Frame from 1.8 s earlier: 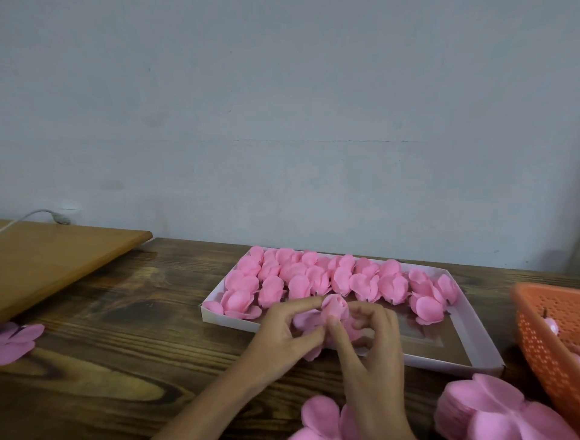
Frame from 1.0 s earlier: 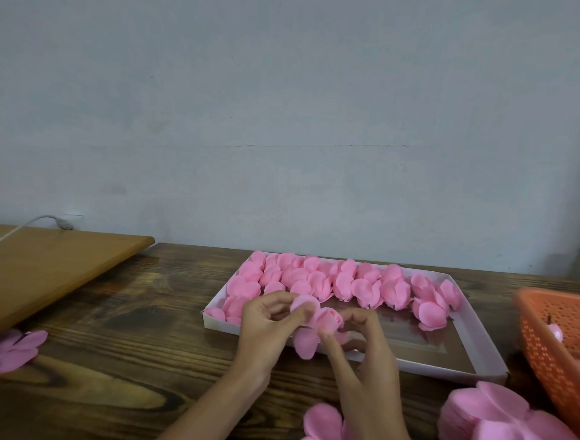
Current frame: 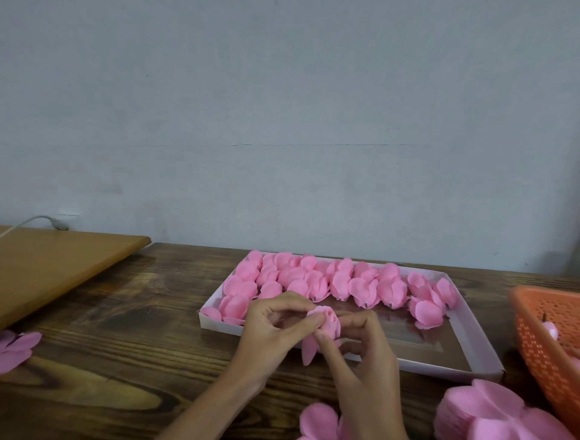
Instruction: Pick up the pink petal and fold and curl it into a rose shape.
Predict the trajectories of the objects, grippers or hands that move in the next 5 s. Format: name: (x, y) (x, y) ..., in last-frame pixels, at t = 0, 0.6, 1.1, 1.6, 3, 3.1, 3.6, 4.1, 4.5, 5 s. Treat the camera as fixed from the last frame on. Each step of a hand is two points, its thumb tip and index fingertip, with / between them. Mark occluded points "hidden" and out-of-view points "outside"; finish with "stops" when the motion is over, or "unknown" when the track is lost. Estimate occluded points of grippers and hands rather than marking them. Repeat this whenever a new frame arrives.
pink rose bud: (324, 324) (327, 325) (327, 327) (332, 318) (316, 332) (313, 333) (306, 336) (297, 337) (275, 324) (277, 326)
left hand: (320, 316)/(323, 311) (323, 315)/(321, 304) (324, 311)/(322, 305) (319, 330)/(320, 298) (310, 312)/(307, 294) (308, 296)/(316, 292) (288, 287)/(339, 312) (287, 291)/(320, 323) (266, 284)/(286, 307) (279, 282)/(291, 307)
right hand: (315, 336)/(331, 331) (313, 341)/(333, 326) (313, 340)/(335, 334) (328, 332)/(346, 325) (306, 349)/(320, 324) (304, 350)/(316, 327) (298, 355)/(323, 343) (306, 363)/(302, 347) (298, 349)/(296, 333) (308, 372)/(298, 352)

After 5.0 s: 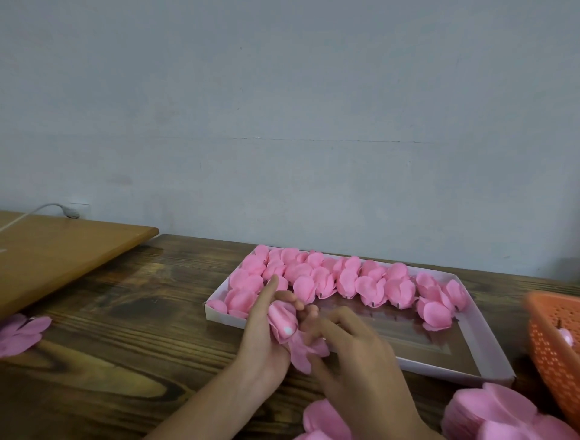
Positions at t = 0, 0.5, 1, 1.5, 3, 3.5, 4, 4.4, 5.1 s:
pink rose bud: (283, 321) (282, 322) (287, 324) (294, 326) (275, 324) (285, 335) (297, 332) (303, 314) (309, 321)
left hand: (287, 277)/(297, 302) (285, 277)/(287, 303) (283, 275)/(288, 309) (282, 278)/(302, 312) (257, 271)/(285, 311) (266, 278)/(295, 320) (282, 279)/(308, 327) (325, 301)/(327, 298) (341, 329)/(331, 309)
right hand: (313, 368)/(304, 348) (313, 362)/(301, 364) (314, 345)/(312, 349) (309, 341)/(300, 359) (290, 368)/(317, 332) (286, 373)/(297, 367) (299, 350)/(302, 356) (339, 301)/(311, 304) (322, 327)/(306, 305)

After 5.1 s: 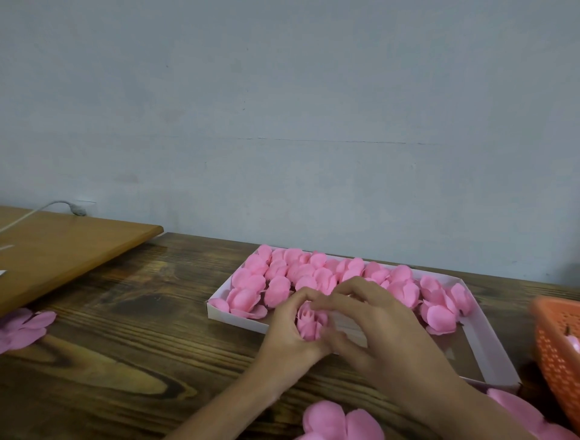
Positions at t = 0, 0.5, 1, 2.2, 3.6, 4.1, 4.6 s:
pink rose bud: (311, 322) (314, 331) (288, 316) (304, 319) (305, 327) (300, 320) (285, 307)
left hand: (343, 331)/(333, 310) (346, 342)/(342, 322) (321, 313)/(305, 290) (340, 304)/(355, 315) (349, 336)/(349, 301) (329, 333)/(333, 333) (325, 297)/(308, 324)
right hand: (323, 329)/(308, 306) (321, 338)/(308, 323) (304, 345)/(319, 324) (310, 332)/(312, 316) (327, 326)/(320, 324) (322, 330)/(298, 310) (318, 336)/(328, 298)

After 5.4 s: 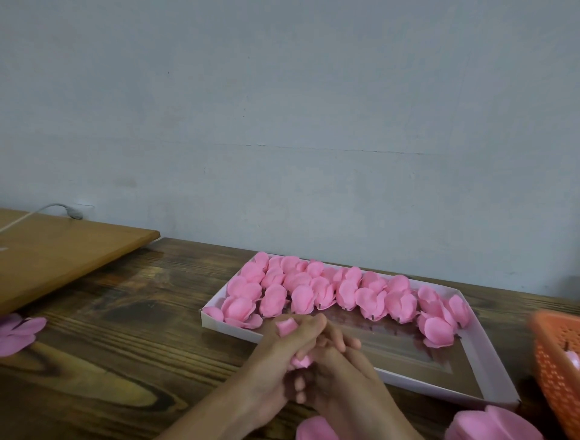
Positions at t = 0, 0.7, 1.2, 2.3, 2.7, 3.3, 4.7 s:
pink rose bud: (292, 337) (295, 334) (293, 334) (291, 331) (291, 329) (289, 329) (276, 321)
pink five-lobed petal sheet: (318, 431) (318, 431) (318, 431) (318, 431) (318, 431) (318, 431) (330, 418)
left hand: (332, 308)/(325, 356) (328, 305)/(336, 349) (331, 308)/(325, 358) (331, 304)/(318, 351) (329, 305)/(321, 349) (328, 310)/(320, 351) (302, 305)/(293, 344)
right hand: (290, 354)/(288, 363) (298, 353)/(291, 335) (297, 357)/(294, 341) (293, 344)/(284, 337) (299, 344)/(285, 341) (295, 340)/(287, 347) (312, 364)/(318, 369)

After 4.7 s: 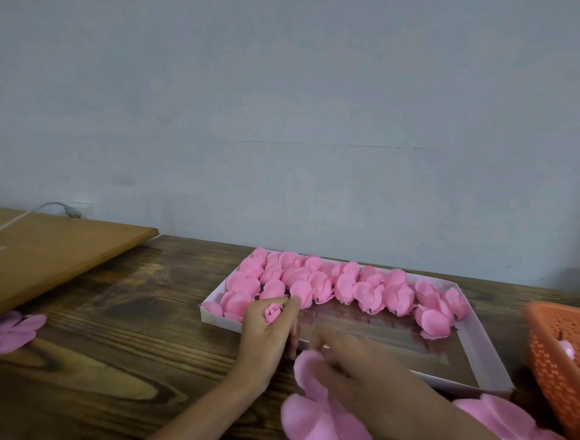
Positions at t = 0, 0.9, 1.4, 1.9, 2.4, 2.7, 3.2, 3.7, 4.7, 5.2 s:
pink rose bud: (274, 315) (281, 316) (268, 312) (277, 317) (285, 319) (288, 320) (292, 321) (329, 290) (318, 312) (323, 315)
pink five-lobed petal sheet: (324, 405) (319, 354) (321, 342) (314, 345) (312, 350) (317, 347) (318, 355) (332, 323) (328, 339) (332, 335)
left hand: (299, 298)/(291, 337) (310, 300)/(298, 334) (287, 281)/(295, 309) (298, 294)/(297, 331) (307, 293)/(317, 323) (308, 293)/(324, 313) (324, 301)/(323, 280) (282, 273)/(318, 289) (309, 298)/(315, 297) (308, 295)/(318, 300)
right hand: (310, 356)/(315, 361) (310, 345)/(311, 336) (326, 327)/(315, 330) (320, 329)/(306, 337) (310, 342)/(311, 330) (310, 340)/(303, 332) (304, 345)/(295, 323) (328, 314)/(328, 294) (316, 327)/(314, 311) (320, 328)/(320, 316)

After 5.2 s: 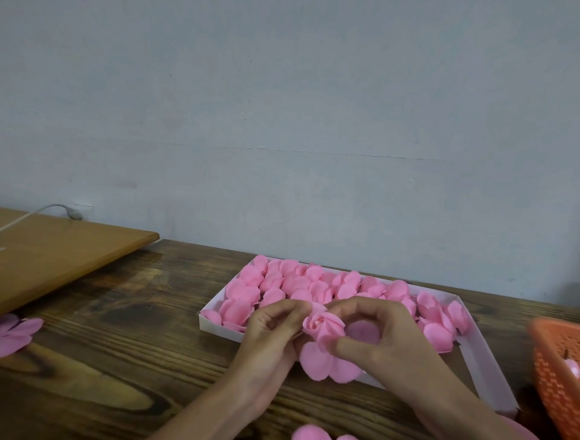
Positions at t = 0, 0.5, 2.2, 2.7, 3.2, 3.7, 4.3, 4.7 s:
pink rose bud: (324, 327) (325, 326) (303, 360) (299, 355) (277, 344) (273, 343) (276, 346) (287, 350)
pink five-lobed petal sheet: (333, 349) (332, 353) (308, 382) (303, 383) (290, 369) (288, 365) (286, 368) (287, 371)
left hand: (308, 306)/(318, 311) (319, 310)/(322, 317) (292, 309)/(329, 325) (293, 313)/(319, 352) (267, 302)/(294, 334) (257, 298)/(293, 323) (258, 301)/(290, 334) (269, 303)/(304, 346)
right hand: (320, 340)/(321, 328) (324, 344)/(317, 326) (303, 380)/(305, 360) (295, 382)/(301, 348) (297, 372)/(320, 349) (296, 392)/(323, 351) (293, 398)/(281, 387) (282, 403)/(279, 386)

